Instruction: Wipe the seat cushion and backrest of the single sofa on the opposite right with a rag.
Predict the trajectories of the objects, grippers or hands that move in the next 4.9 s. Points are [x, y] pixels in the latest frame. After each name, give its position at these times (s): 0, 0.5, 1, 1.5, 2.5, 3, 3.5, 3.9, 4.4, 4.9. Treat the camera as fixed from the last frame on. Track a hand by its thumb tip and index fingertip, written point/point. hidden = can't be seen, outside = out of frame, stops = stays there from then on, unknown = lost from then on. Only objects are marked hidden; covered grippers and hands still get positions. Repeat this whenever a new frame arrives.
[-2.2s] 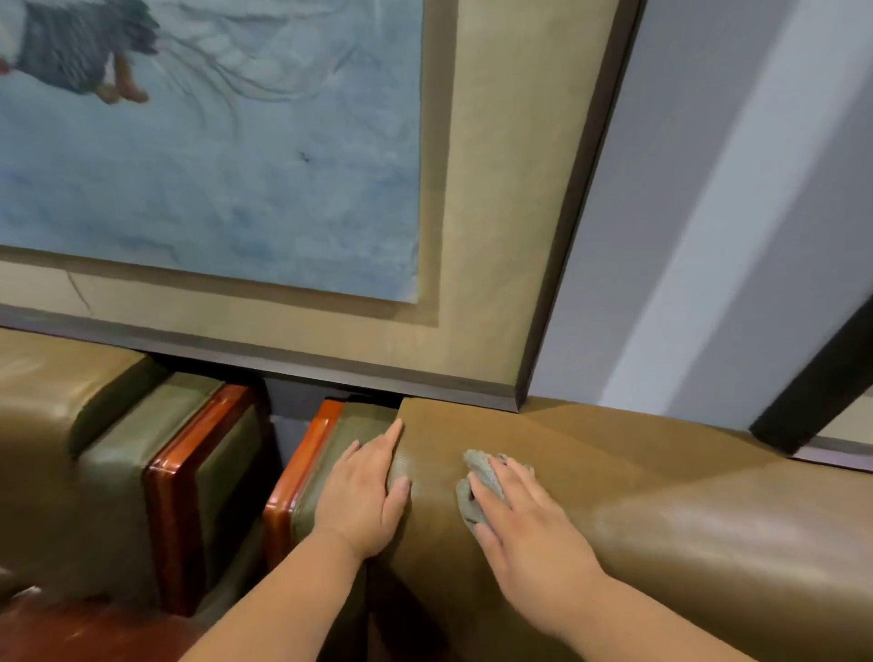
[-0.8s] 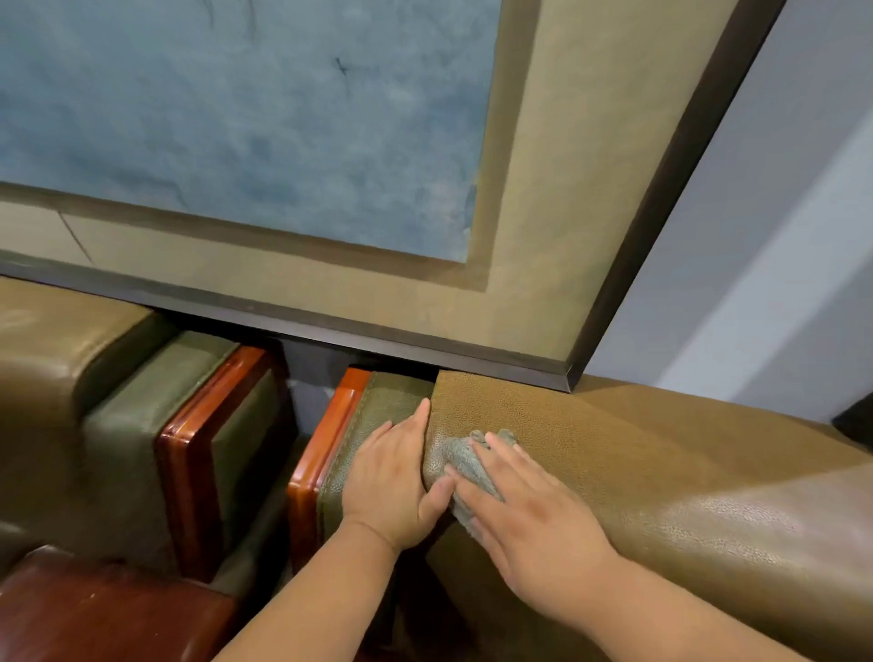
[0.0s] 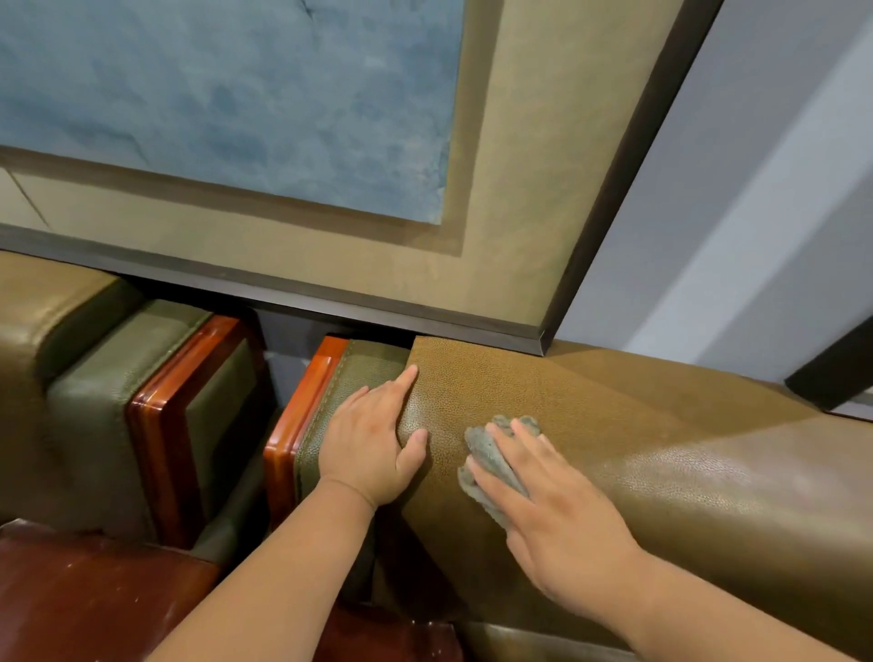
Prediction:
small grey-green rag: [494, 461] [545, 427] [596, 371] [653, 366] [737, 435] [732, 440] [754, 450] [749, 388] [687, 417] [761, 491]
left hand: [423, 427]/[411, 369] [436, 417]/[415, 370] [501, 389]/[478, 365] [495, 392]/[472, 372] [489, 392]/[472, 378] [575, 421]/[559, 390] [649, 421]/[625, 391] [645, 422]/[621, 395] [640, 422]/[618, 395] [657, 418]/[633, 389]
right hand: [517, 524]/[482, 461] [561, 458]/[546, 413] [599, 385]/[594, 357] [642, 379]/[642, 361] [704, 456]/[700, 431] [701, 469]/[696, 434] [735, 484]/[725, 442] [721, 410]/[720, 379] [692, 458]/[672, 419] [772, 542]/[756, 488]

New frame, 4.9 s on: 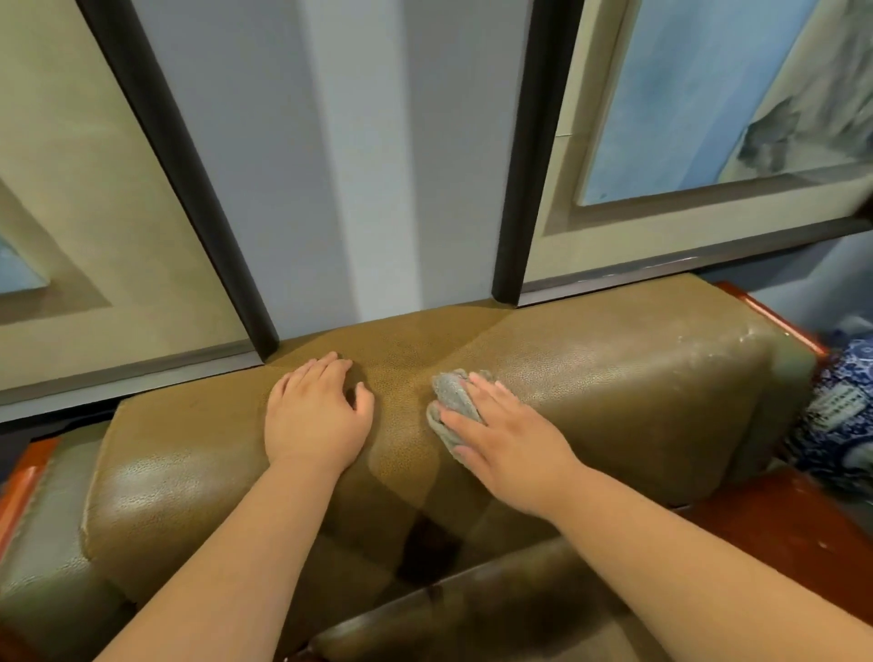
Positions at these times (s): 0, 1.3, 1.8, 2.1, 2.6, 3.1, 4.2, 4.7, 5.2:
small grey-green rag: [454, 401] [514, 321] [559, 349] [567, 375] [648, 372] [675, 319] [730, 318] [701, 388] [681, 403]
left hand: [363, 378]/[349, 359] [487, 359]/[464, 337] [488, 358]/[467, 339] [560, 341]/[552, 345] [612, 339]/[585, 312] [608, 341]/[582, 315] [606, 340]/[582, 312] [605, 341]/[584, 314] [609, 340]/[589, 314]
right hand: [469, 438]/[453, 400] [528, 336]/[517, 319] [578, 374]/[560, 348] [566, 409]/[547, 366] [639, 405]/[635, 366] [684, 335]/[672, 315] [695, 343]/[698, 319] [652, 402]/[689, 375] [624, 418]/[670, 383]

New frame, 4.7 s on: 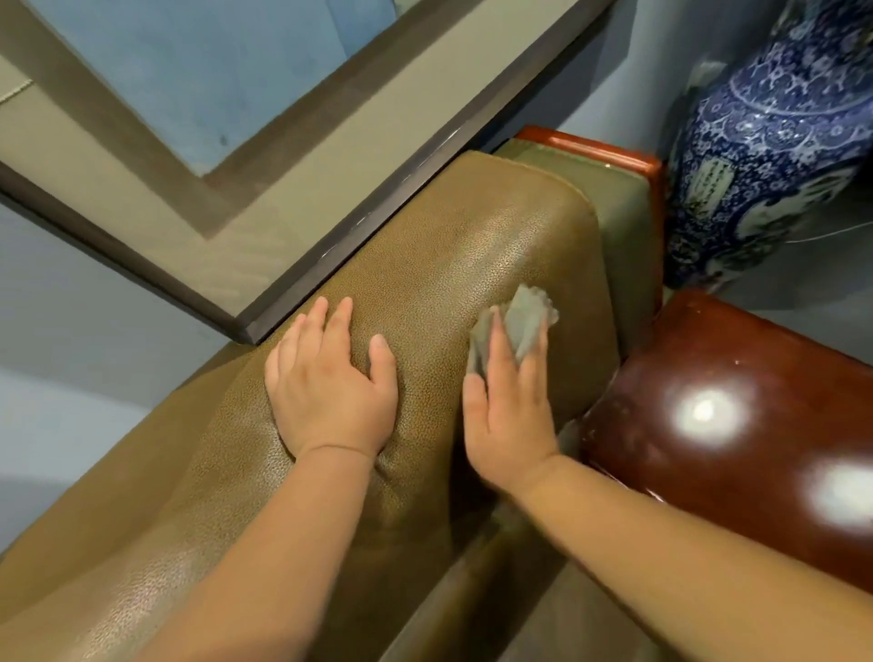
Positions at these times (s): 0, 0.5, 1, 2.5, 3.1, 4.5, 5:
small grey-green rag: [516, 325] [496, 366] [550, 341] [604, 357] [615, 286] [490, 408] [440, 472]
left hand: [373, 335]/[342, 302] [374, 334]/[347, 300] [481, 315]/[462, 249] [476, 316]/[456, 249] [475, 313]/[458, 248] [473, 310]/[459, 250] [391, 429]/[380, 349]
right hand: [468, 377]/[496, 314] [439, 425]/[471, 349] [502, 377]/[549, 330] [578, 356]/[602, 348] [574, 293]/[592, 269] [437, 450]/[484, 388] [391, 509]/[442, 437]

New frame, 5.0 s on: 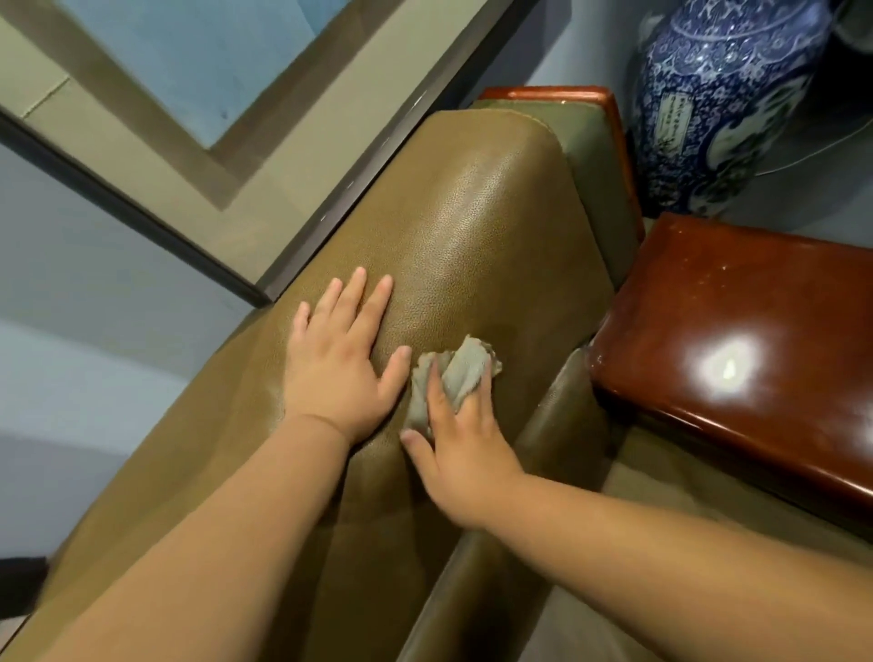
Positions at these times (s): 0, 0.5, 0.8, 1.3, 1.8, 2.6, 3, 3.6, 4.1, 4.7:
small grey-green rag: [453, 375] [483, 339] [529, 338] [477, 361] [410, 412] [470, 431] [457, 433] [408, 450] [474, 512] [364, 555]
left hand: [403, 346]/[382, 282] [408, 348]/[379, 279] [407, 347]/[378, 277] [406, 347]/[379, 280] [357, 397]/[340, 335] [341, 427]/[296, 364] [343, 425]/[296, 363] [328, 448]/[297, 381] [302, 533]/[267, 455] [301, 531]/[267, 455]
right hand: [414, 415]/[449, 344] [454, 363]/[491, 316] [486, 351]/[518, 327] [446, 389]/[463, 356] [373, 446]/[402, 384] [437, 449]/[466, 415] [408, 456]/[453, 412] [381, 490]/[424, 438] [429, 529]/[474, 498] [313, 602]/[367, 533]

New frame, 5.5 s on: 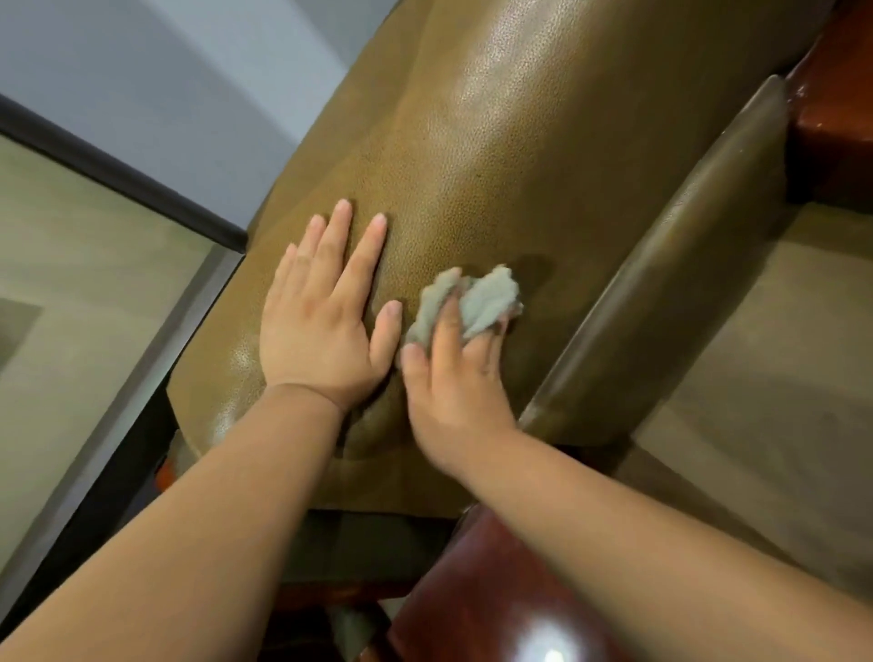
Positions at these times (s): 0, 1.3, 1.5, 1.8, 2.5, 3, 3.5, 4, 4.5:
small grey-green rag: [465, 306] [440, 464] [504, 440] [446, 429] [550, 420] [546, 409] [554, 395] [595, 314] [674, 211]
left hand: [393, 294]/[373, 220] [398, 299]/[364, 217] [398, 301]/[365, 218] [405, 303]/[366, 218] [485, 395]/[496, 323] [505, 417]/[526, 356] [502, 411]/[530, 352] [539, 367]/[556, 302] [563, 326]/[583, 266]
right hand: [418, 342]/[462, 280] [391, 480]/[434, 458] [457, 457]/[487, 448] [430, 444]/[458, 419] [513, 461]/[535, 410] [522, 438]/[535, 405] [534, 427]/[541, 403] [578, 337]/[588, 310] [638, 250]/[661, 222]

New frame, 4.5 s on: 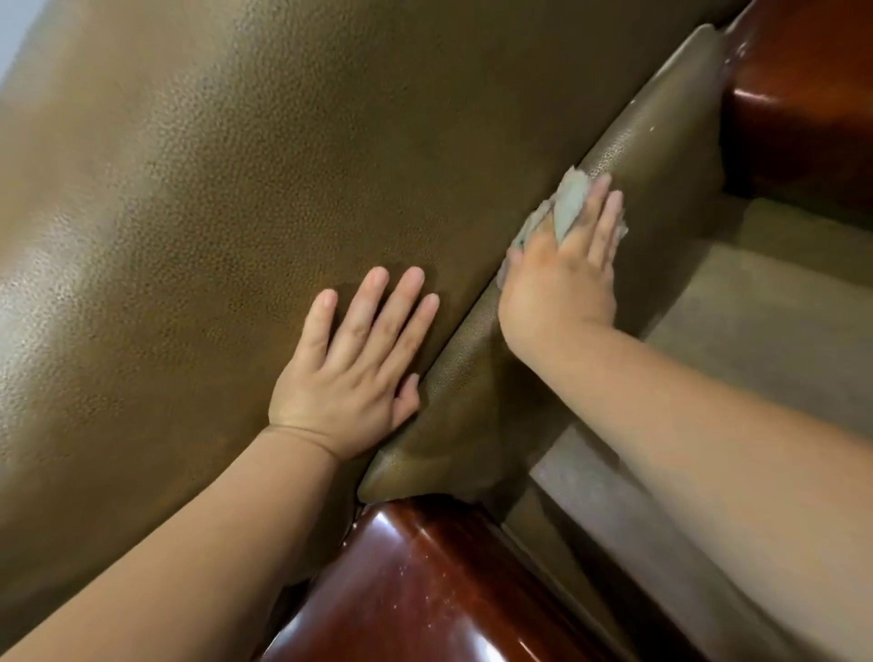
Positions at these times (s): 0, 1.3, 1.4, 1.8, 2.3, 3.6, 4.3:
small grey-green rag: [566, 209] [691, 41] [656, 82] [711, 29] outside [717, 174] [626, 252]
left hand: [410, 362]/[422, 288] [545, 295]/[543, 212] [544, 296]/[545, 215] [545, 298]/[553, 224] stops
right hand: [521, 259]/[553, 221] [641, 95]/[667, 60] [609, 152]/[628, 121] [661, 72]/[692, 34] [699, 33]/[727, 4] [692, 174]/[700, 177] [604, 261]/[623, 240]

